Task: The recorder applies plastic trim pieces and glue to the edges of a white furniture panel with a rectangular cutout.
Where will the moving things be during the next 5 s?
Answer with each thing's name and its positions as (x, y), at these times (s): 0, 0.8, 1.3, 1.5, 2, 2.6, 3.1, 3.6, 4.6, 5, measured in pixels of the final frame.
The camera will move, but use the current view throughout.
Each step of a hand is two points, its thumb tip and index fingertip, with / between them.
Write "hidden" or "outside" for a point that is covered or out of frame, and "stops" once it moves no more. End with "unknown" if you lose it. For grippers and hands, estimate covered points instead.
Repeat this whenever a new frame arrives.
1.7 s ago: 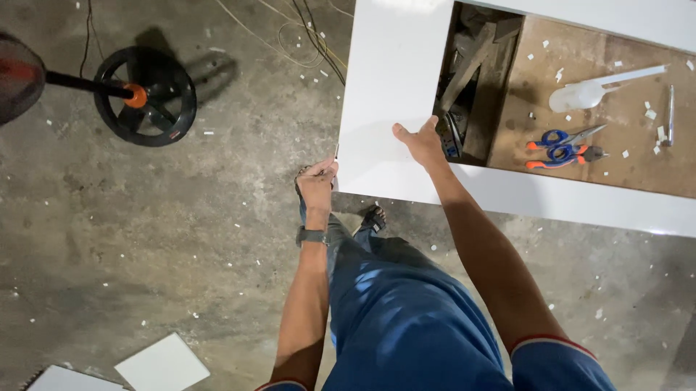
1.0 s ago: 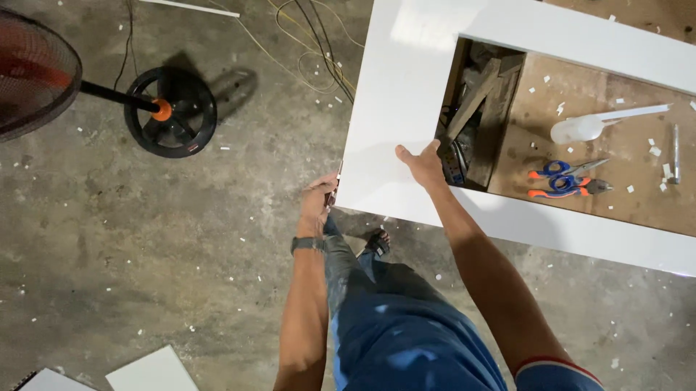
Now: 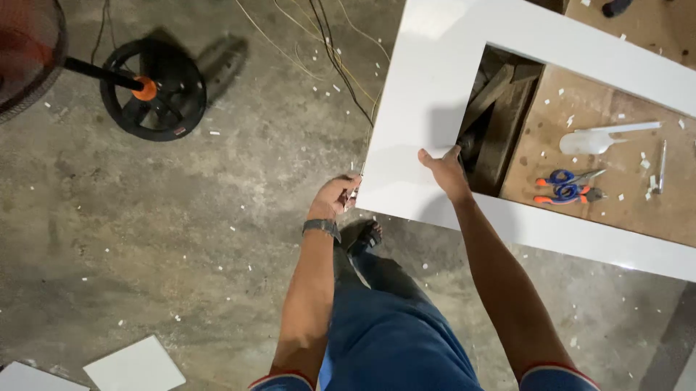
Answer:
short white plastic trim piece: (353, 193) (360, 189) (360, 191) (360, 191) (361, 184) (361, 181) (362, 183) (360, 186) (354, 195) (358, 190)
left hand: (358, 179)/(359, 181) (363, 179)/(363, 174) (361, 181)/(361, 170) (363, 182)/(362, 168) (363, 178)/(362, 169) (360, 182)/(360, 170) (359, 184)/(361, 172) (354, 185)/(360, 161) (349, 202)/(352, 188) (354, 198)/(357, 186)
right hand: (419, 151)/(463, 149) (421, 151)/(463, 148) (421, 152)/(465, 147) (418, 147)/(461, 140) (416, 147)/(466, 144) (420, 147)/(457, 140) (417, 149)/(458, 144) (418, 147)/(451, 146) (429, 143)/(444, 145) (423, 143)/(465, 142)

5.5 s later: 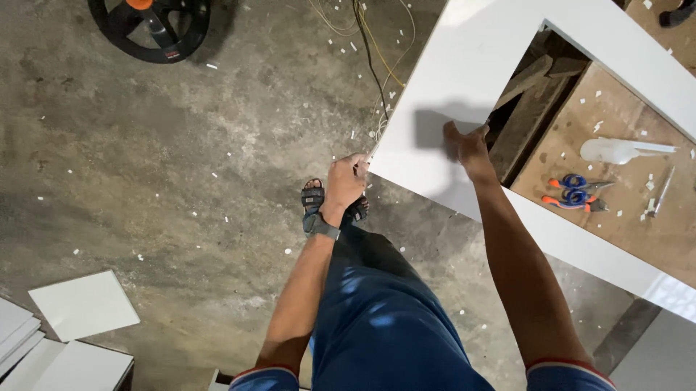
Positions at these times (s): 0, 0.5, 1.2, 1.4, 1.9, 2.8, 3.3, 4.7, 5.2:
left hand: (365, 166)/(367, 156) (363, 173)/(368, 158) (378, 177)/(365, 155) (377, 178)/(368, 156) (369, 176)/(368, 157) (378, 156)/(379, 133) (376, 156)/(383, 131) (367, 164)/(380, 137) (389, 152)/(389, 120)
right hand: (470, 122)/(460, 135) (451, 125)/(483, 134) (446, 122)/(482, 129) (446, 122)/(488, 130) (445, 125)/(483, 133) stops

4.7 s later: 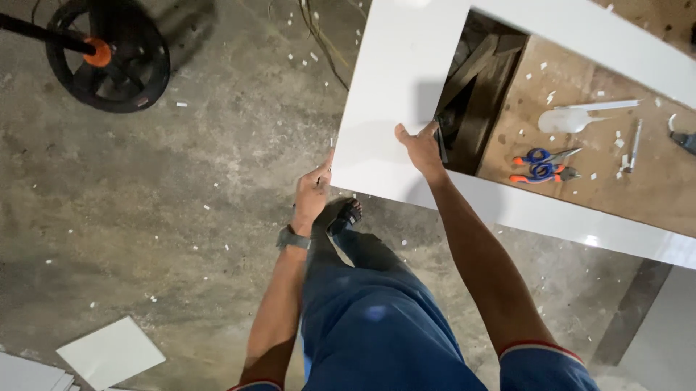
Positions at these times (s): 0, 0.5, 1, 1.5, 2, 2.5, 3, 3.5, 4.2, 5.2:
short white plastic trim piece: (331, 168) (329, 166) (326, 170) (319, 180) (311, 169) (314, 165) (312, 162) hidden hidden (372, 95)
left hand: (328, 178)/(332, 151) (344, 164)/(337, 133) (340, 175)/(334, 149) (315, 142)/(335, 120) (317, 130)/(382, 130) (326, 128)/(383, 129) (325, 107)/(380, 149) (342, 104)/(364, 153) (342, 105)/(359, 149) (385, 66)/(371, 73)
right hand: (395, 127)/(440, 124) (394, 126)/(437, 124) (394, 126)/(435, 123) (331, 213)/(329, 210) (313, 191)/(311, 178) (315, 188)/(317, 170) (311, 177)/(315, 170) (317, 180)/(324, 181) (314, 179)/(320, 176) (416, 103)/(415, 95)

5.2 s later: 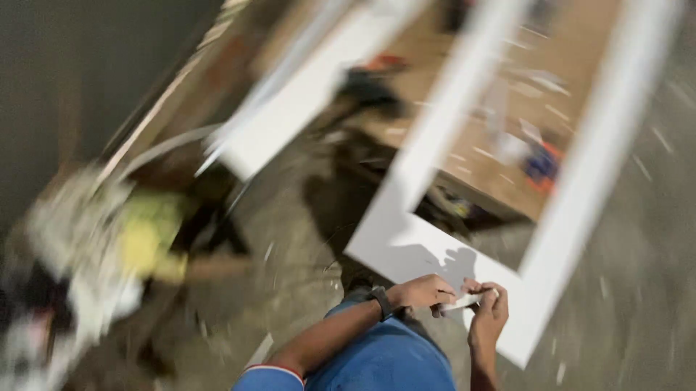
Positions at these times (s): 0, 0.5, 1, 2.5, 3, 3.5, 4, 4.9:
short white plastic trim piece: (462, 301) (355, 295) (265, 309) (149, 293) (149, 288) (149, 288) hidden hidden
long notched white plastic trim strip: hidden hidden hidden (101, 278) (92, 288) (100, 329) (153, 320) outside
left hand: (454, 298)/(453, 306) (345, 321)/(348, 321) (224, 333)/(227, 332) (115, 308)/(120, 306) (108, 316)/(119, 320) (119, 374)/(127, 370) outside (469, 347)/(472, 338)
right hand: (493, 290)/(483, 286) (342, 296)/(337, 294) (260, 324)/(268, 322) (129, 296)/(130, 297) (141, 280)/(150, 286) (145, 284)/(161, 275) (156, 307)/(141, 321) outside

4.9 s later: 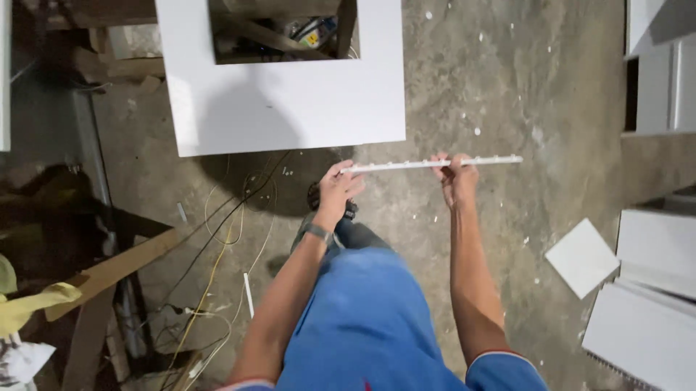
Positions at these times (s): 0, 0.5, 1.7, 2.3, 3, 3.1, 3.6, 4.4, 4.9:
long notched white plastic trim strip: (431, 164) (438, 146) (440, 139) stops
left hand: (350, 171)/(351, 162) (369, 150)/(368, 148) (369, 144)/(370, 143) (369, 146)/(371, 142) (373, 147)/(374, 144) (373, 146)/(374, 143) (377, 144)/(376, 141) (379, 145)/(380, 144) (374, 147)/(372, 145)
right hand: (455, 156)/(451, 161) (458, 137)/(457, 138) (458, 132)/(455, 134) (457, 134)/(457, 135) (463, 132)/(464, 132) (462, 133)/(462, 133) (461, 134)/(459, 136) (465, 132)/(465, 134) (460, 133)/(461, 134)

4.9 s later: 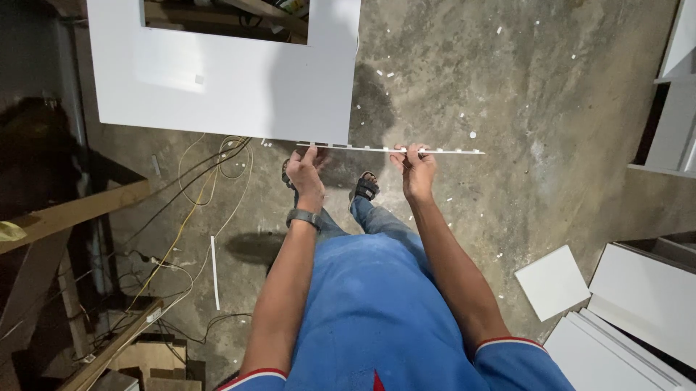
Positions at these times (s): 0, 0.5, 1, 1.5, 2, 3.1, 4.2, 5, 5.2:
long notched white plastic trim strip: (389, 150) (391, 149) (390, 148) (389, 150) (393, 156) (397, 153) (393, 164) (395, 158) (387, 156)
right hand: (412, 146)/(414, 148) (413, 144)/(413, 146) (412, 144)/(412, 146) (413, 144)/(414, 147) (417, 153)/(417, 154) (417, 150)/(415, 151) (420, 170)/(407, 170) (374, 125)/(367, 127) outside

